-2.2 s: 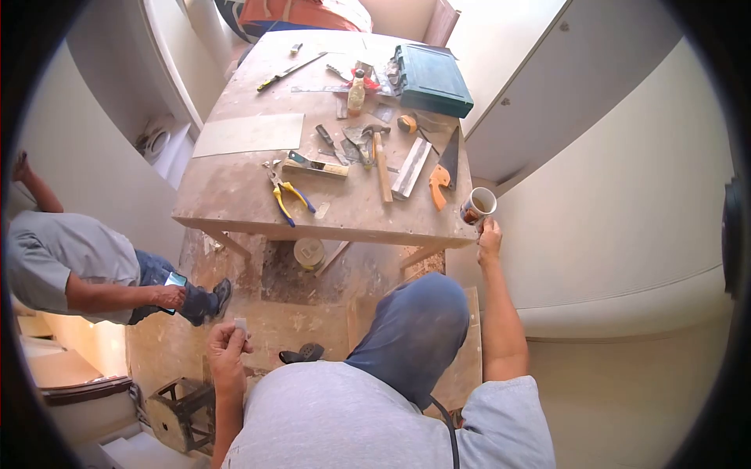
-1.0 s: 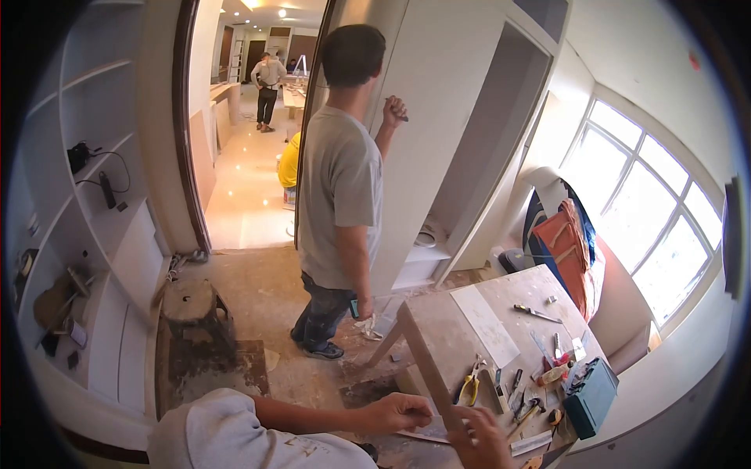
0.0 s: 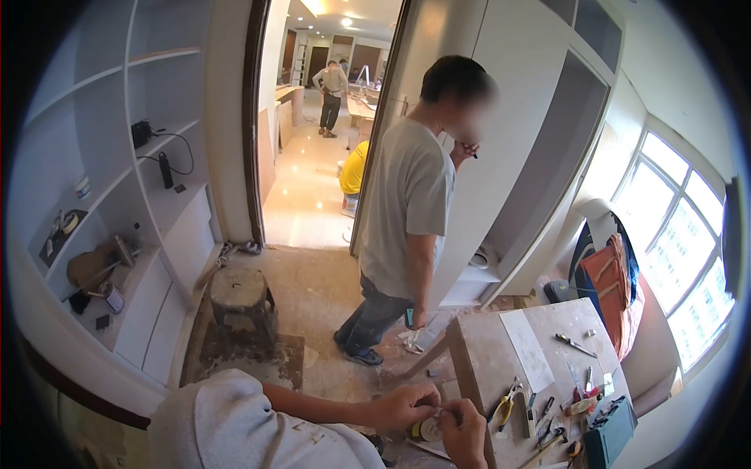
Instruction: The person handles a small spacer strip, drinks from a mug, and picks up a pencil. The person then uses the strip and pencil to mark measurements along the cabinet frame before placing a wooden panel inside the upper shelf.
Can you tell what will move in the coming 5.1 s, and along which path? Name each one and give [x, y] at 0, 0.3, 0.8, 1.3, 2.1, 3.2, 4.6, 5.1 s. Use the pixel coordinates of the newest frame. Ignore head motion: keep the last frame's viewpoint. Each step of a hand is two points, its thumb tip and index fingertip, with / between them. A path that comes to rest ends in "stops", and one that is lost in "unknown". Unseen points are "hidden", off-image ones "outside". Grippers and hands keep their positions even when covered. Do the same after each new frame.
small pale spacer strip: [439, 410] [446, 409] [447, 405] [443, 402] [443, 405] [464, 391] [457, 403] [448, 400]
left hand: [435, 409]/[435, 404] [442, 410]/[442, 407] [442, 403]/[445, 399] [442, 400]/[442, 401] [440, 402]/[442, 402] [454, 384]/[457, 389] [445, 407]/[455, 400] [434, 404]/[446, 396]
right hand: [446, 411]/[446, 405] [451, 411]/[454, 409] [453, 406]/[454, 404] [448, 409]/[449, 403] [450, 404]/[448, 401] [482, 401]/[473, 393] [461, 404]/[458, 402] [450, 398]/[450, 396]

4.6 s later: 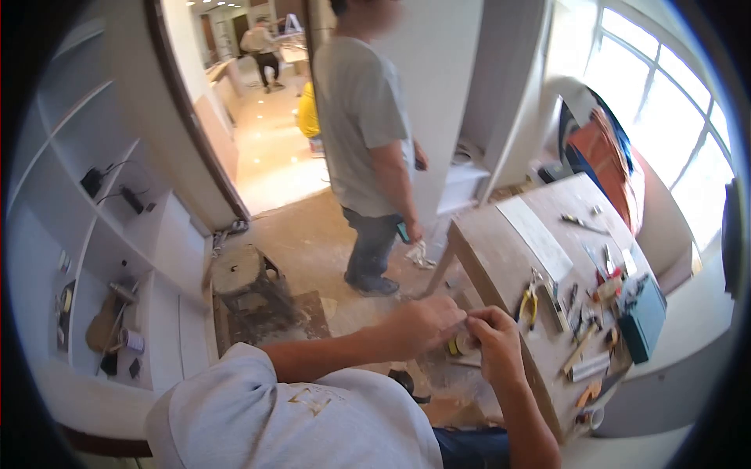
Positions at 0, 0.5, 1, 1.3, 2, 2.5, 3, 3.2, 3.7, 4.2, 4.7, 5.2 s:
small pale spacer strip: [466, 318] [456, 316] [451, 313] [451, 312] [441, 317] [428, 325] [428, 338] [426, 338] [424, 331] [435, 325] [441, 333] [450, 333]
left hand: [453, 326]/[461, 315] [441, 325]/[452, 312] [447, 312]/[449, 312] [449, 313]/[451, 315] [434, 322]/[435, 316] [423, 328]/[423, 325] [424, 331]/[424, 333] [421, 333]/[422, 334] [419, 323]/[419, 328] [431, 327]/[433, 320] [442, 340]/[448, 326] [449, 339]/[455, 326]
right hand: [471, 318]/[468, 315] [458, 312]/[458, 311] [455, 313]/[454, 310] [458, 313]/[458, 309] [444, 321]/[445, 314] [437, 325]/[437, 320] [432, 335]/[434, 330] [430, 336]/[432, 334] [427, 328]/[429, 324] [441, 325]/[444, 318] [456, 328]/[455, 325] [464, 327]/[462, 326]

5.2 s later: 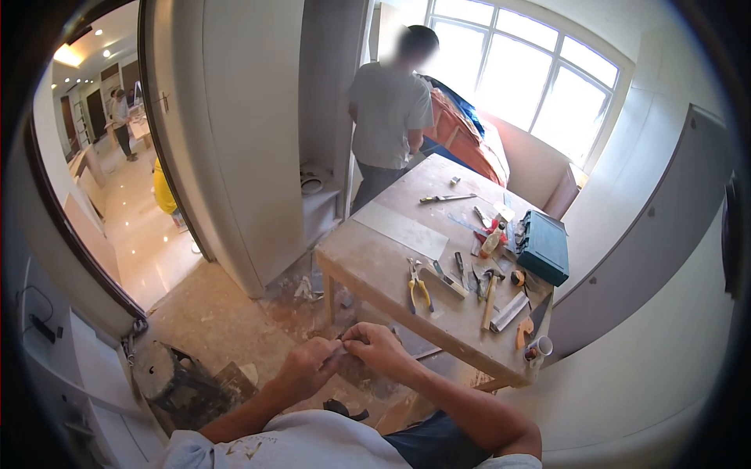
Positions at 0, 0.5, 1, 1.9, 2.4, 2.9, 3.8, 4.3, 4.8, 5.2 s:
small pale spacer strip: [338, 351] [336, 350] [333, 348] [339, 355] [343, 348] [338, 344] [339, 348] [329, 355] [316, 357] [311, 354]
left hand: [339, 356]/[339, 342] [333, 342]/[334, 342] [330, 344]/[331, 345] [332, 348]/[332, 348] [341, 345]/[340, 344] [338, 343]/[334, 347] [339, 346]/[335, 345] [321, 359]/[319, 352] [313, 361]/[310, 354] [310, 359]/[308, 353]
right hand: [347, 340]/[346, 340] [346, 341]/[345, 335] [339, 353]/[336, 340] [347, 354]/[343, 348] [351, 344]/[350, 339] [353, 337]/[353, 334] [351, 341]/[347, 335] [340, 351]/[335, 346] [324, 349]/[320, 347] [322, 350]/[315, 346]

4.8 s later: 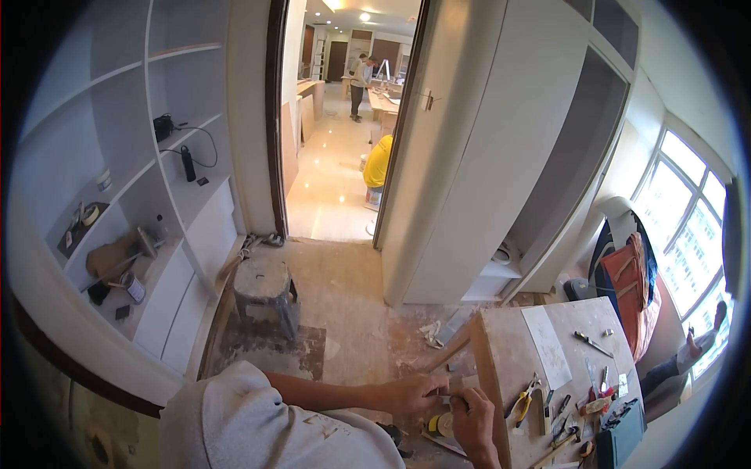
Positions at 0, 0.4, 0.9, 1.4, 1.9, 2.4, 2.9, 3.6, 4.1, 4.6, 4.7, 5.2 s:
small pale spacer strip: [445, 396] [442, 391] [442, 392] [442, 392] [444, 397] [447, 399] [444, 404] [456, 404] [460, 390] [457, 387] [455, 386] [463, 407]
left hand: [440, 397]/[442, 391] [439, 394]/[439, 389] [439, 394]/[440, 388] [438, 396]/[438, 389] [437, 399]/[438, 392] [439, 400]/[438, 400] [442, 400]/[441, 401] [451, 405]/[455, 403] [459, 390]/[458, 389] [457, 386]/[456, 386] [455, 386]/[454, 386] [462, 407]/[461, 406]
right hand: [457, 396]/[456, 392] [454, 395]/[452, 388] [453, 394]/[453, 389] [451, 396]/[451, 390] [450, 399]/[451, 393] [451, 402]/[451, 397] [454, 401]/[454, 397] [468, 409]/[469, 405] [484, 407]/[487, 397] [550, 433]/[547, 433] [556, 450]/[554, 450] [553, 455]/[553, 459]

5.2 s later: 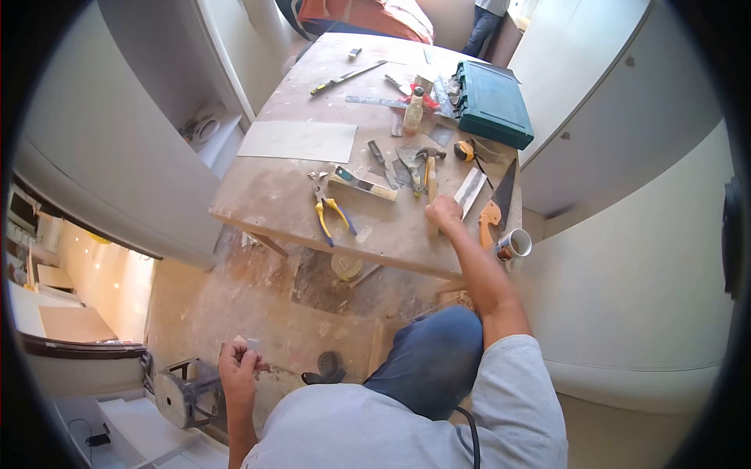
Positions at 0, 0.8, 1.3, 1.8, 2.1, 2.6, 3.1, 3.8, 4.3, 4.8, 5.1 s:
small pale spacer strip: [252, 345] [266, 341] [270, 348] [266, 348] [274, 361] [311, 396] [251, 348] [264, 343] [264, 367] [237, 383] [237, 384]
white mug with coffee print: [514, 245] [514, 245] [514, 245] [514, 245] [514, 245] [514, 245] [514, 247] [530, 242] [446, 346] outside outside
yellow pencil: hidden hidden [430, 164] [510, 201] [516, 288] [300, 352] [228, 335] [242, 332] [243, 350] [218, 366] [217, 368]
wooden-handled claw hammer: [432, 183] [441, 160] [438, 158] [452, 184] stops
left hand: [251, 348]/[251, 346] [265, 343]/[265, 343] [267, 351]/[268, 350] [263, 349]/[265, 348] [275, 362]/[276, 360] [305, 395]/[304, 394] [250, 350]/[246, 352] [263, 346]/[260, 348] [258, 368]/[256, 369] [234, 384]/[232, 384] [233, 385]/[231, 384]
right hand: [432, 203]/[440, 201] [428, 169]/[435, 169] [428, 173]/[428, 175] [508, 235]/[506, 216] [521, 301]/[514, 294] [417, 364]/[411, 348] [519, 259]/[516, 260] [542, 251]/[533, 264] [521, 366]/[496, 383] outside unknown

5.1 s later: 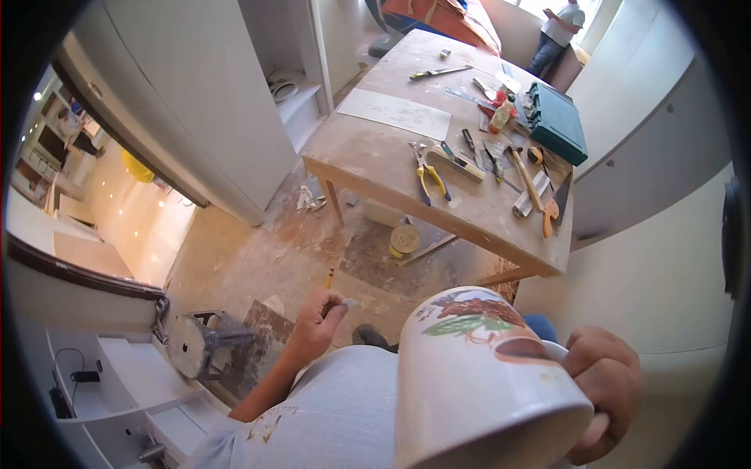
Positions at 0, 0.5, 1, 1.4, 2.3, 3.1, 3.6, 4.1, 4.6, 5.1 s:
white mug with coffee print: [487, 387] [492, 414] [503, 453] outside [474, 348] [474, 374] [451, 451] [489, 448] [561, 459] [594, 381]
right hand: [574, 439]/[570, 400] outside/[586, 438] outside unknown

